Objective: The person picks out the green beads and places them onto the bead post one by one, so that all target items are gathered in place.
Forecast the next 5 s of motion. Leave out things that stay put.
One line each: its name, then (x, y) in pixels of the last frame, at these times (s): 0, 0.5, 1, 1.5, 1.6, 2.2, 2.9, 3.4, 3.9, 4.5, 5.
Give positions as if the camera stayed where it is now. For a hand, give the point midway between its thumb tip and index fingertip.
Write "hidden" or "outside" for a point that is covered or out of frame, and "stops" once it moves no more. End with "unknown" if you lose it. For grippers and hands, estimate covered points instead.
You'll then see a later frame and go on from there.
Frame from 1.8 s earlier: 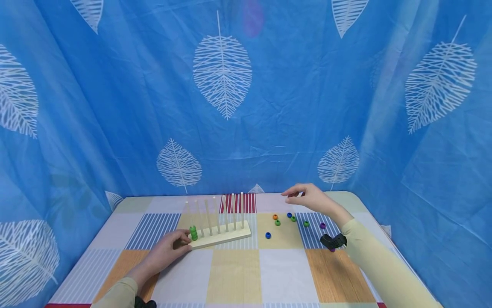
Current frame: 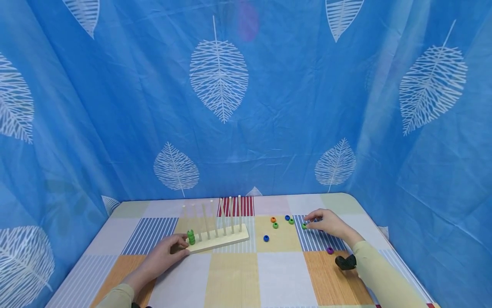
green bead: (304, 226) (304, 226) (304, 226) (304, 226) (304, 226) (304, 225) (304, 225) (304, 224) (303, 218) (297, 208) (291, 195)
right hand: (308, 224) (307, 226) (307, 226) (306, 226) (306, 226) (306, 226) (306, 226) (306, 226) (305, 220) (300, 210) (293, 196)

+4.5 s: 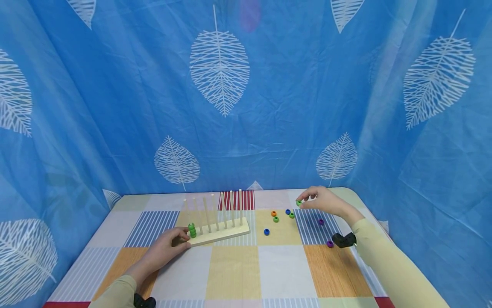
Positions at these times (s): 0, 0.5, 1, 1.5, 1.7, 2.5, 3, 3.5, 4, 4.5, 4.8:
green bead: (298, 203) (292, 190) (281, 182) (269, 179) (264, 179) (241, 182) (231, 183) (221, 186) (211, 188) (201, 191) (194, 193)
right hand: (301, 205) (294, 191) (283, 183) (271, 181) (265, 181) (243, 184) (233, 186) (222, 187) (213, 189) (202, 192) (196, 195)

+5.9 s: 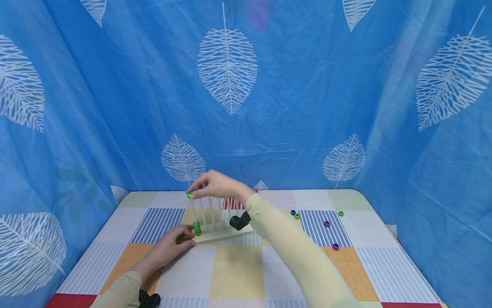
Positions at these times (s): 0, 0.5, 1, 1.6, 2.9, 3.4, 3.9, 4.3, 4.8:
green bead: (189, 195) (189, 195) (189, 197) (196, 220) stops
right hand: (191, 196) (190, 196) (191, 197) (192, 195) (245, 179) (266, 184) (280, 192) (287, 198) (295, 205)

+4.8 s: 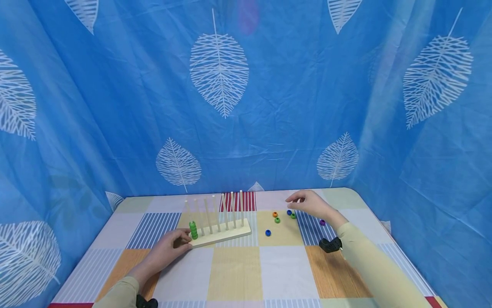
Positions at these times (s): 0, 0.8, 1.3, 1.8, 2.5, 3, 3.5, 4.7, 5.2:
green bead: (293, 216) (293, 216) (293, 216) (293, 216) (293, 216) (293, 216) (293, 216) (294, 211) (290, 204)
right hand: (290, 205) (294, 211) (296, 215) (296, 216) (296, 217) (295, 217) (296, 218) (296, 213) (293, 206)

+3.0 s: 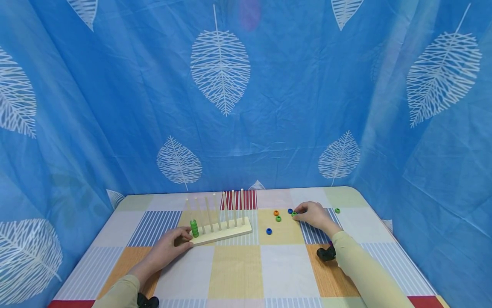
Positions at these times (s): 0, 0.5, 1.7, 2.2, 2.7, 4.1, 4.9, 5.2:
green bead: (294, 215) (295, 215) (295, 210) (291, 203) (288, 196) (250, 185) (231, 186) (225, 187)
right hand: (297, 216) (297, 217) (297, 212) (294, 205) (289, 199) (252, 188) (233, 188) (227, 189)

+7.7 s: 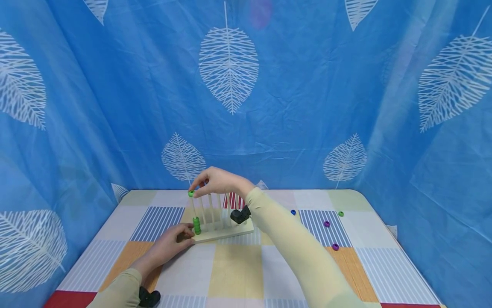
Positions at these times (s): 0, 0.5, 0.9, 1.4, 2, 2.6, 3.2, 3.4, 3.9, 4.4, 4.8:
green bead: (191, 194) (190, 195) (191, 201) (195, 216) stops
right hand: (192, 195) (191, 196) (191, 197) (198, 191) (224, 181) (256, 187) (276, 206) (279, 210) (284, 217) (284, 221) (286, 221)

